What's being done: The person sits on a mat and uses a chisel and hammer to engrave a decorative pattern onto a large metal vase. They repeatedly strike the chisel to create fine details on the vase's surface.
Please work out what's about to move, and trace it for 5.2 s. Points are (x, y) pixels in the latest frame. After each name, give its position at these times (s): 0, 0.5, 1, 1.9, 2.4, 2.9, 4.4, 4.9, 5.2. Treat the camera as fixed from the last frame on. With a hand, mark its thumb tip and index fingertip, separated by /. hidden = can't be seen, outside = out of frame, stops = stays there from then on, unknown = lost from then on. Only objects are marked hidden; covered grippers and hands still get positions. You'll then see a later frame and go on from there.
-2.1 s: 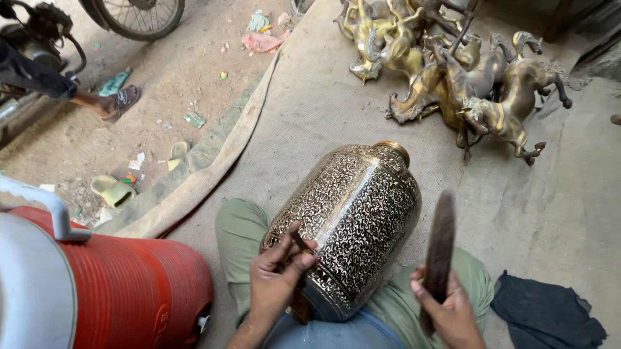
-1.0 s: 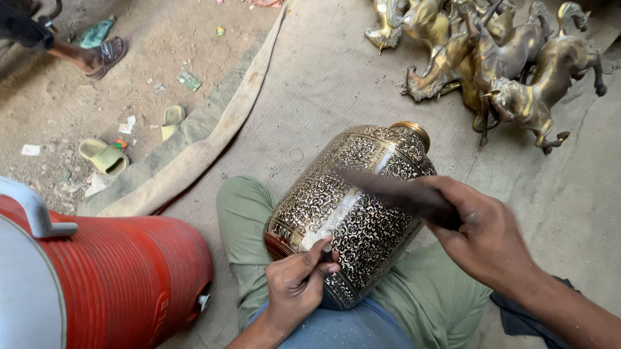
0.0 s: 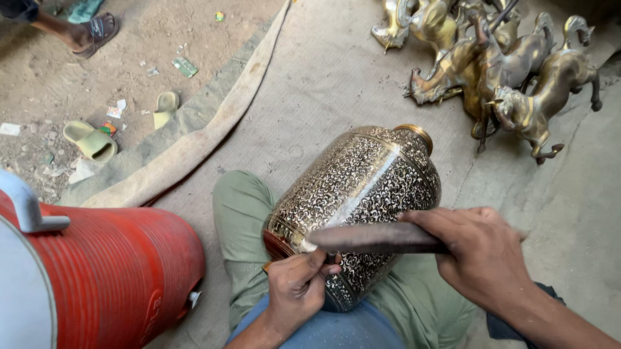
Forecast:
dark wooden mallet stick: (398, 238) (419, 217) (393, 238) (401, 222) (378, 222) (368, 212) (381, 171) (379, 173) (381, 148)
small metal chisel: (331, 258) (329, 253) (326, 255) (315, 246) (307, 247) (304, 243) (294, 239) (297, 233) (298, 232)
left hand: (320, 267)/(336, 239) (320, 264)/(332, 237) (311, 266)/(329, 240) (312, 258)/(316, 228) (301, 254)/(304, 223) (298, 252)/(305, 224) (299, 249)/(299, 216) (295, 244)/(298, 215) (297, 243)/(298, 211)
right hand: (439, 241)/(407, 217) (414, 246)/(410, 218) (429, 252)/(400, 216) (450, 240)/(419, 209) (422, 228)/(386, 201) (405, 226)/(375, 188) (376, 219)/(371, 191) (391, 212)/(377, 179) (383, 206)/(383, 175)

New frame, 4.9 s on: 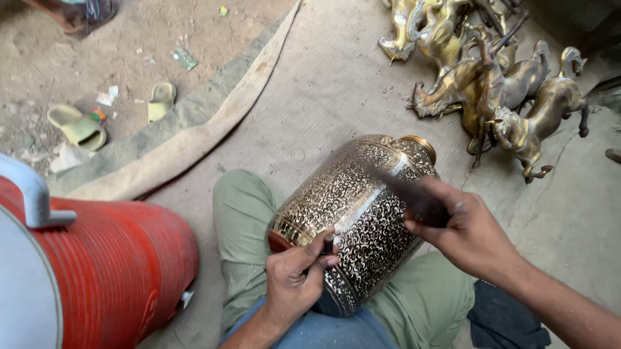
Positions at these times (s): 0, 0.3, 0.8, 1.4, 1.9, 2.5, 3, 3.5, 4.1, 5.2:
dark wooden mallet stick: (408, 192) (412, 169) (393, 224) (391, 207) (400, 171) (411, 144) (385, 207) (385, 205) (380, 212) (397, 227)
small metal chisel: (327, 245) (327, 244) (328, 246) (323, 244) (314, 237) (315, 234) (311, 235) stops
left hand: (323, 255)/(331, 229) (324, 254)/(330, 225) (327, 252)/(332, 227) (328, 252)/(329, 237) (321, 246)/(319, 220) (318, 244)/(316, 218) (318, 245)/(317, 227) (316, 243)/(316, 225) (316, 242)/(315, 222) (312, 239)/(310, 214)
right hand: (417, 229)/(406, 198) (411, 224)/(412, 195) (436, 232)/(404, 205) (416, 233)/(397, 193) (419, 212)/(415, 165) (405, 201)/(405, 150) (417, 222)/(387, 191) (419, 222)/(390, 188) (410, 223)/(387, 205) (422, 246)/(411, 225)

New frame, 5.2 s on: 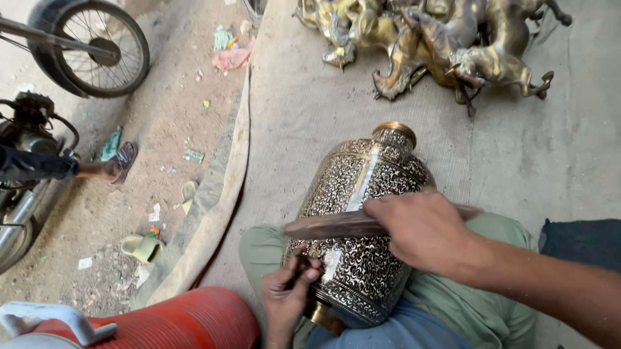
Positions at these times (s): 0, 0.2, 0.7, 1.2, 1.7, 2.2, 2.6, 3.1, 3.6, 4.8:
engraved black and brass vase: (360, 229) (360, 229) (373, 230) stops
dark wooden mallet stick: (369, 223) (419, 186) (452, 235) (445, 254) (423, 211) (378, 157) (363, 176) (401, 206) (374, 202) (401, 207)
small metal chisel: (304, 261) (255, 216) (292, 213) (296, 201) (352, 250) (353, 251) (353, 253) (352, 254) (351, 256) (346, 256)
left hand: (310, 266)/(300, 244) (267, 216)/(256, 201) (294, 204)/(288, 183) (303, 204)/(294, 185) (366, 266)/(345, 230) (367, 262)/(347, 234) (367, 265)/(350, 240) (364, 265)/(350, 242) stops
right hand: (400, 230)/(381, 215) (415, 220)/(438, 198) (430, 237)/(425, 234) (439, 243)/(419, 236) (458, 233)/(451, 204) (399, 205)/(377, 163) (414, 206)/(387, 171) (429, 204)/(401, 192) (422, 215)/(387, 187) (439, 203)/(403, 192)

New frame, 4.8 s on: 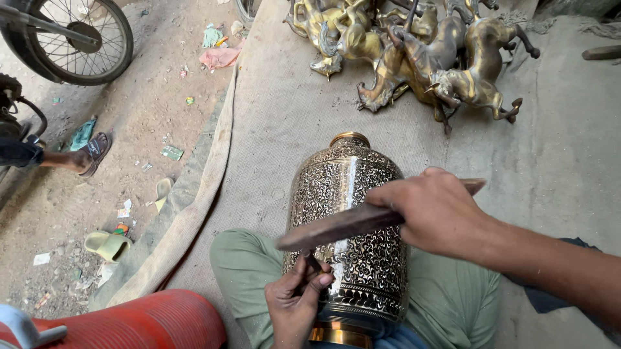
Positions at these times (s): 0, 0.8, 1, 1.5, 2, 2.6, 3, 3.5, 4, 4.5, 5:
dark wooden mallet stick: (367, 218) (382, 188) (364, 214) (370, 231) (380, 250) (383, 246) (385, 220) (382, 251) (371, 238) (428, 179) (396, 246)
small metal chisel: (313, 264) (323, 271) (323, 273) (322, 276) (322, 278) (323, 275) (324, 274) (326, 275) (326, 267) (329, 274) (342, 266)
left hand: (327, 275)/(320, 254) (331, 284)/(326, 254) (330, 286)/(326, 258) (330, 289)/(328, 260) (329, 289)/(331, 283) (328, 286)/(332, 264) (325, 287)/(331, 264) (329, 282)/(335, 280) (332, 275)/(335, 262) (330, 286)/(334, 261) (337, 280)/(350, 254)
right hand: (403, 217)/(370, 204) (389, 231)/(382, 200) (398, 240)/(379, 210) (409, 248)/(384, 216) (416, 259)/(386, 230) (418, 262)/(389, 232) (398, 257)/(393, 232) (422, 256)/(396, 234) (415, 242)/(381, 221) (404, 244)/(404, 207) (413, 273)/(417, 243)

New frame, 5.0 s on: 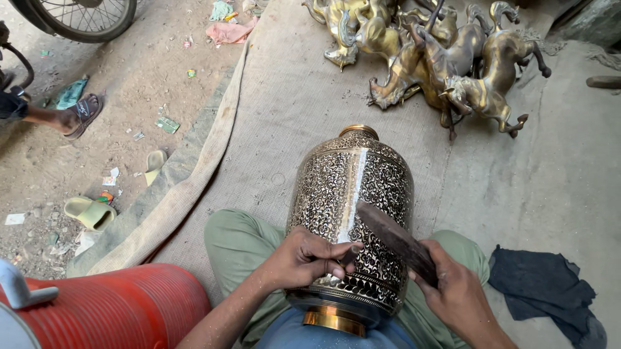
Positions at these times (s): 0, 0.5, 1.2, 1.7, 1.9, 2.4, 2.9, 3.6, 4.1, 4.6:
dark wooden mallet stick: (400, 242) (441, 226) (390, 251) (394, 235) (397, 243) (445, 234) (421, 253) (463, 232) (401, 272) (414, 255)
small metal chisel: (349, 256) (349, 257) (345, 258) (348, 252) (350, 250) (351, 252) (352, 251) (354, 255) (355, 269) (339, 269)
left hand: (343, 269)/(359, 245) (343, 266)/(358, 250) (341, 261)/(347, 265) (348, 245)/(358, 241) (337, 259)/(351, 254) (343, 261)/(357, 252) (344, 257)/(358, 251) (345, 263)/(361, 250) (349, 281)/(370, 260) (332, 276)/(350, 263)
right hand: (414, 270)/(421, 242) (416, 264)/(419, 234) (431, 264)/(419, 236) (409, 245)/(396, 227) (416, 248)/(416, 227) (422, 267)/(426, 244) (434, 270)/(427, 243) (422, 266)/(433, 242) (408, 304)/(426, 281) (418, 292)/(429, 254)

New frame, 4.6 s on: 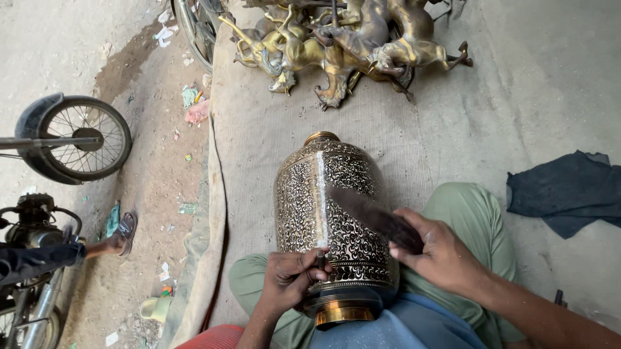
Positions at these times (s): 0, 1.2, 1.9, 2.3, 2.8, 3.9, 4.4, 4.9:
dark wooden mallet stick: (378, 219) (365, 236) (371, 246) (397, 217) (388, 226) (392, 240) (386, 247) (388, 241)
small metal chisel: (321, 262) (313, 265) (314, 264) (324, 257) (333, 258) (331, 263) (332, 263) (339, 258)
left hand: (320, 270)/(327, 253) (314, 273)/(319, 272) (313, 269)/(320, 270) (321, 266)/(330, 251) (329, 270)/(339, 248) (321, 272)/(337, 258) (326, 270)/(342, 256) (328, 267)/(344, 251)
right hand: (396, 250)/(392, 211) (389, 255)/(381, 228) (409, 251)/(393, 230) (406, 241)/(405, 213) (424, 253)/(408, 218) (401, 261)/(399, 233) (412, 262)/(399, 230) (420, 254)/(400, 231)

